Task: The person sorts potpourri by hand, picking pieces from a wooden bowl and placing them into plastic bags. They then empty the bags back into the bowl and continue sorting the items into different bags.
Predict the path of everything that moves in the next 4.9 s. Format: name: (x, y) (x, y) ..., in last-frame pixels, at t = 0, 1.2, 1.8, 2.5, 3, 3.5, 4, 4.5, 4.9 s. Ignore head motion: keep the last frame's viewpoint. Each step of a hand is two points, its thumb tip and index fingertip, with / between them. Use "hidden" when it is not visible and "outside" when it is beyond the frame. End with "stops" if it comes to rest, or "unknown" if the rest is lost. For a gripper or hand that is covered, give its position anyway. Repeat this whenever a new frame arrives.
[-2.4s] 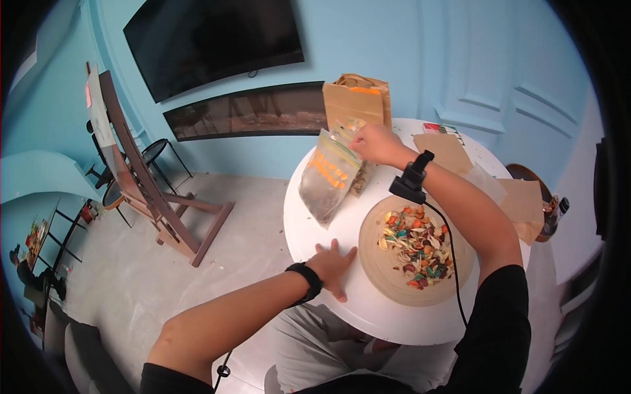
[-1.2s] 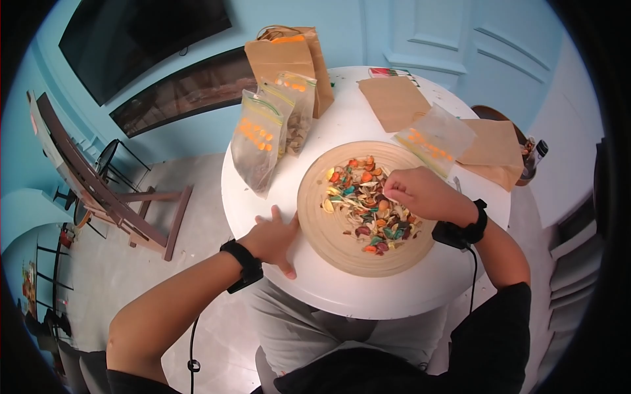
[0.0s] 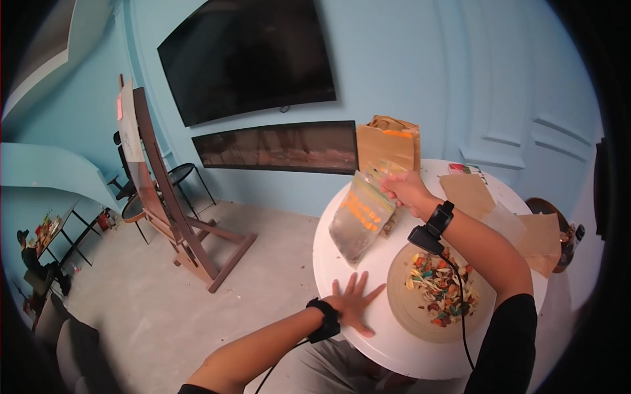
pile of colorful potpourri: (440, 287) (440, 287) (440, 287) (440, 287) (440, 287) (446, 289) (454, 282) (453, 283) (459, 282)
right hand: (382, 182)/(383, 185) (509, 255)/(514, 266) (481, 307)/(489, 313) (479, 233)/(481, 230) (487, 214)/(491, 209) (497, 212)/(499, 206) (492, 216)/(495, 210) (493, 219)/(494, 212) (497, 219)/(498, 213)

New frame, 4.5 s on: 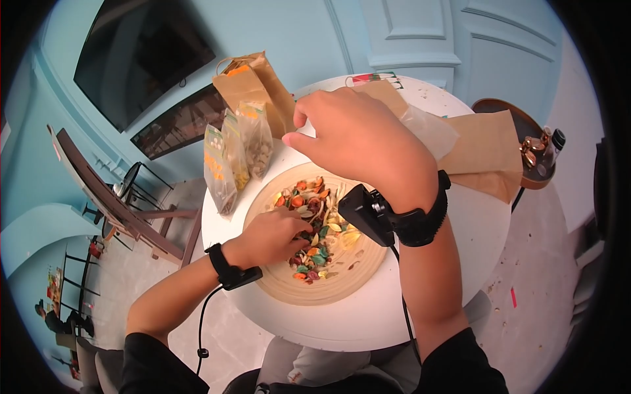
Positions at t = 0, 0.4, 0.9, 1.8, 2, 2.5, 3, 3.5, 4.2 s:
pile of colorful potpourri: (314, 227) (315, 227) (311, 230) (297, 238) (297, 238) (297, 238) (310, 252) (309, 237) (311, 250)
left hand: (301, 244)/(306, 235) (299, 249)/(303, 237) (298, 247)/(295, 237) (263, 219)/(267, 211) (210, 134)/(210, 129) (219, 137)/(218, 128) (332, 236)/(332, 197) (292, 208)/(300, 198) (322, 232)/(321, 223)
right hand: (296, 137)/(313, 124) (300, 134)/(318, 124) (296, 140)/(315, 128) (287, 144)/(307, 136) (285, 149)/(304, 139) (284, 147)/(304, 134) (288, 148)/(311, 137) (291, 143)/(311, 130) (287, 146)/(306, 132)

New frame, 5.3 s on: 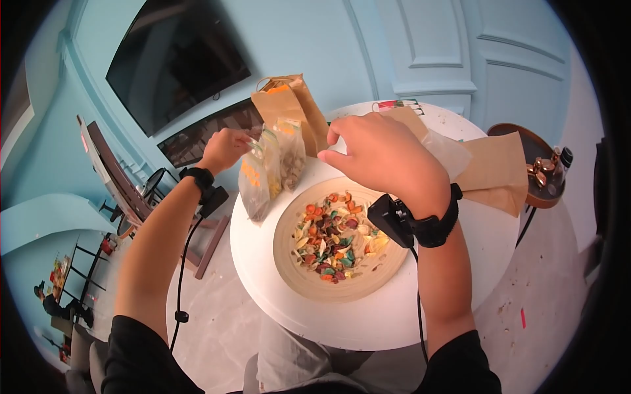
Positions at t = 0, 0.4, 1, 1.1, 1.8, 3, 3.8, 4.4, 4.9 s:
left hand: (247, 147)/(248, 141) (291, 190)/(294, 180) (322, 203)/(325, 197) (317, 202)/(323, 191) (332, 247)/(330, 234) (337, 228)/(347, 223) (303, 241)/(305, 236) (264, 165)/(263, 161) (278, 179)/(278, 167)
right hand: (329, 156)/(342, 143) (327, 155)/(341, 143) (328, 155)/(343, 144) (328, 155)/(343, 144) (327, 156)/(341, 144) (326, 161)/(339, 150) (319, 164)/(332, 151) (317, 171)/(334, 168) (319, 169)/(333, 163)

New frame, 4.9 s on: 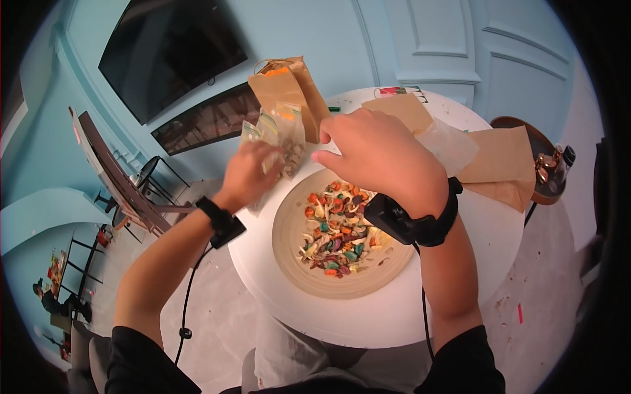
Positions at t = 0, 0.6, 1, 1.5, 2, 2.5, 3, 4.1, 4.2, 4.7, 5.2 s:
pile of colorful potpourri: (339, 229) (343, 235) (337, 230) (335, 233) (340, 240) (340, 228) (336, 232) (348, 245) (346, 243) (333, 231) (333, 231)
left hand: (277, 166)/(278, 153) (334, 237)/(344, 216) (310, 199)/(319, 186) (331, 212)/(327, 212) (341, 235)/(339, 210) (323, 215)/(328, 203) (324, 227)/(322, 209) (381, 242)/(391, 211) (375, 236)/(386, 213) (329, 208)/(343, 203) (313, 206)/(336, 190)

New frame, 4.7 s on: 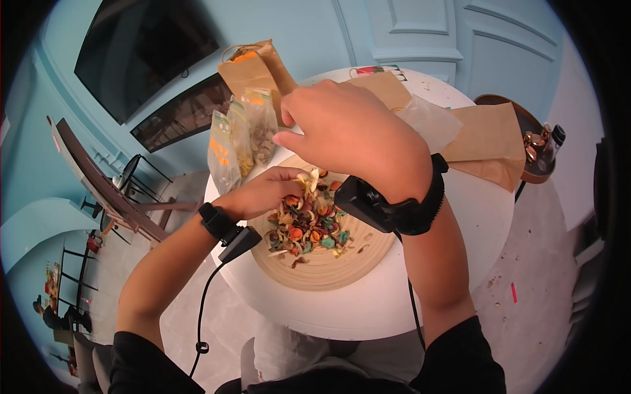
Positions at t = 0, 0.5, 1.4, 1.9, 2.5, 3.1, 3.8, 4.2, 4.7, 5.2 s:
pale yellow dried pod: hidden hidden hidden hidden hidden hidden hidden (276, 176) (279, 99) (267, 108)
left hand: (302, 195)/(317, 189) (284, 195)/(309, 176) (303, 183)/(313, 174) (307, 196)/(314, 175) (304, 171)/(304, 198) (293, 169)/(294, 184) (283, 233)/(281, 226) (277, 181)/(282, 170) (276, 101)/(285, 90) (253, 102)/(274, 98)
right hand: (285, 138)/(304, 124) (291, 139)/(304, 134) (283, 142)/(303, 129) (284, 142)/(304, 129) (282, 142)/(304, 128) (285, 141)/(303, 129) (287, 141)/(301, 131) (286, 139)/(303, 130) (303, 111)/(312, 105) (271, 115)/(280, 111)

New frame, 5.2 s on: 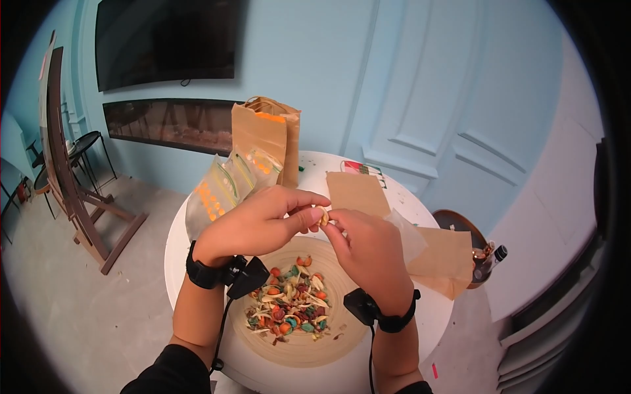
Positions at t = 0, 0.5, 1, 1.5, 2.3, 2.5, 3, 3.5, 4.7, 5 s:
pile of colorful potpourri: (289, 302) (289, 302) (289, 302) (289, 302) (289, 302) (289, 302) (289, 302) (289, 302) (295, 303) (298, 311)
pale yellow dried pod: (323, 218) (313, 213) (313, 214) (309, 230) (315, 241) (312, 240) hidden hidden hidden hidden
left hand: (322, 212)/(327, 207) (312, 205)/(320, 211) (305, 220)/(327, 197) (310, 240)/(329, 199) (311, 245)/(333, 207) (311, 247)/(333, 208) (312, 239)/(320, 198) (304, 229)/(305, 191) (289, 282)/(288, 269) (302, 326)/(317, 285)
right hand: (326, 226)/(331, 223) (316, 224)/(325, 215) (318, 232)/(327, 223) (323, 237)/(325, 229) (323, 242)/(320, 237) (321, 245)/(317, 238) (338, 285)/(347, 289) (342, 292)/(357, 298) (319, 296)/(323, 297) (322, 296)/(324, 297)

